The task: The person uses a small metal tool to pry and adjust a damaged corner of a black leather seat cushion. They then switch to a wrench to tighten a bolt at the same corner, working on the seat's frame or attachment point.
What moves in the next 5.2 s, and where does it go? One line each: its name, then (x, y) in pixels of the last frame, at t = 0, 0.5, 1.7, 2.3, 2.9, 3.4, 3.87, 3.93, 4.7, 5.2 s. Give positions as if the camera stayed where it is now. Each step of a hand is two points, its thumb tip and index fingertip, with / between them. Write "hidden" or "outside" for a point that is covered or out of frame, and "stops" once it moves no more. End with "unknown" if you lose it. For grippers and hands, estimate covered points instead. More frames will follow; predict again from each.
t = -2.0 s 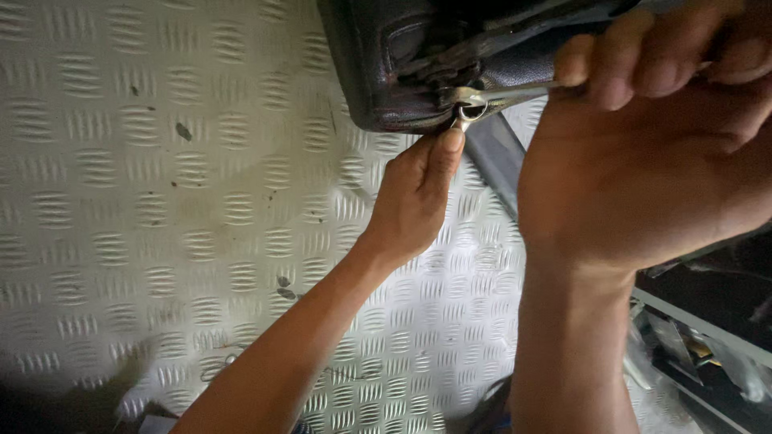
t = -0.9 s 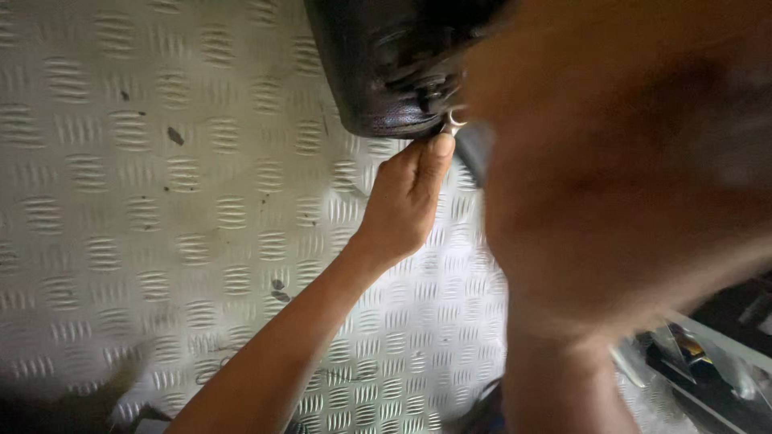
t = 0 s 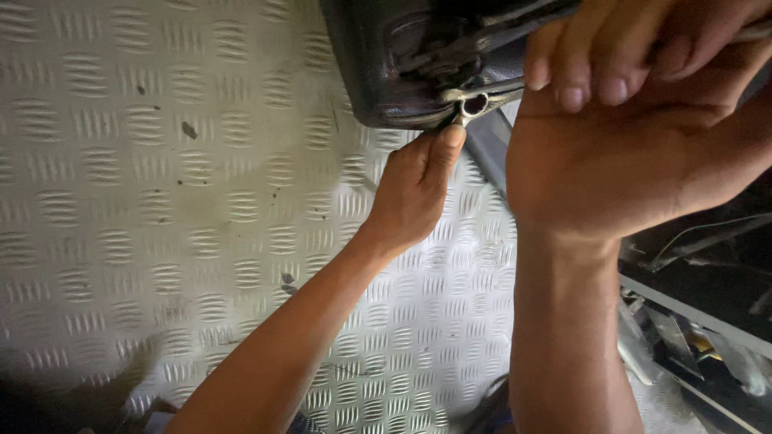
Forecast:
long silver wrench: (597, 66) (346, 158) (595, 83) (638, 66) (620, 77) (631, 85) (652, 66) (653, 69) (619, 81) (448, 124)
left hand: (457, 131)/(440, 179) (442, 139)/(447, 174) (449, 140)/(446, 167) (449, 137)/(437, 165) (452, 138)/(441, 165) (453, 138)/(446, 162) (452, 139)/(440, 167) (453, 138)/(439, 171) (453, 140)/(446, 166) (431, 147)/(455, 169)
right hand: (725, 127)/(634, 97) (268, 239)/(309, 157) (733, 129)/(563, 116) outside/(635, 123) outside/(627, 115) (713, 100)/(533, 115) (749, 87)/(612, 105) outside/(663, 102) outside/(617, 123) (415, 164)/(419, 133)

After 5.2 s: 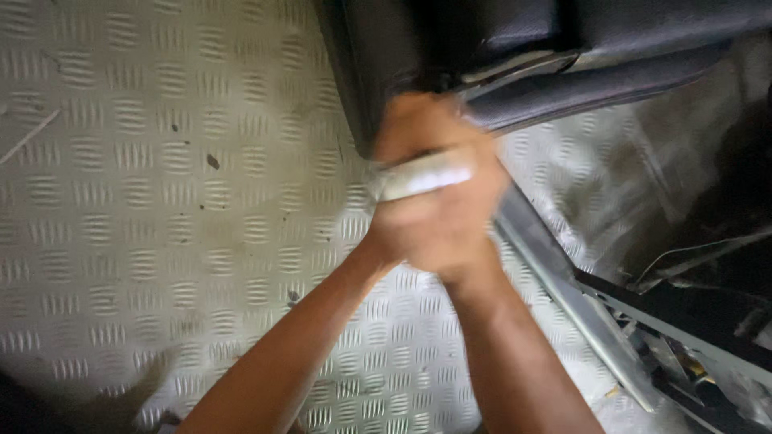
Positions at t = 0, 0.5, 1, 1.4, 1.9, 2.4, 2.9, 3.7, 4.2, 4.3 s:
long silver wrench: (425, 159) (604, 129) (594, 115) (584, 122) (319, 198) (593, 123) (583, 125) (611, 118) (581, 122) (576, 121)
left hand: (421, 176)/(445, 196) (447, 167)/(440, 185) (445, 168)/(438, 189) (445, 170)/(439, 190) (447, 186)/(449, 176) (446, 171)/(438, 191) (445, 173)/(439, 190) (445, 167)/(441, 184) (446, 172)/(440, 190) (445, 174)/(438, 188)
right hand: (394, 192)/(404, 166) (600, 128)/(510, 153) (771, 136)/(583, 156) (727, 151)/(568, 162) (262, 266)/(315, 225) (744, 153)/(590, 155) (743, 152)/(558, 169) (735, 158)/(566, 168) (737, 137)/(561, 165) (734, 137)/(551, 165)

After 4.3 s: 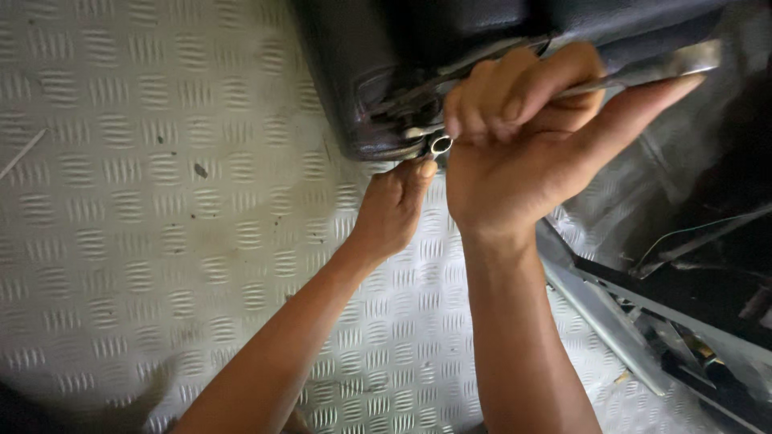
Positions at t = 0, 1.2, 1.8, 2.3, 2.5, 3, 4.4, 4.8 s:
long silver wrench: (549, 98) (558, 97) (288, 187) (577, 99) (560, 110) (497, 86) (386, 106) (573, 112)
left hand: (430, 163)/(426, 179) (429, 162)/(425, 181) (418, 171)/(418, 183) (431, 165)/(427, 181) (432, 164)/(425, 187) (440, 157)/(438, 162) (424, 157)/(427, 166) (425, 162)/(421, 178)
right hand: (713, 103)/(527, 146) (696, 110)/(533, 146) (229, 258)/(278, 214) (709, 128)/(571, 135) (684, 138)/(558, 141) (539, 107)/(434, 146) (359, 144)/(375, 144) (632, 134)/(482, 161)

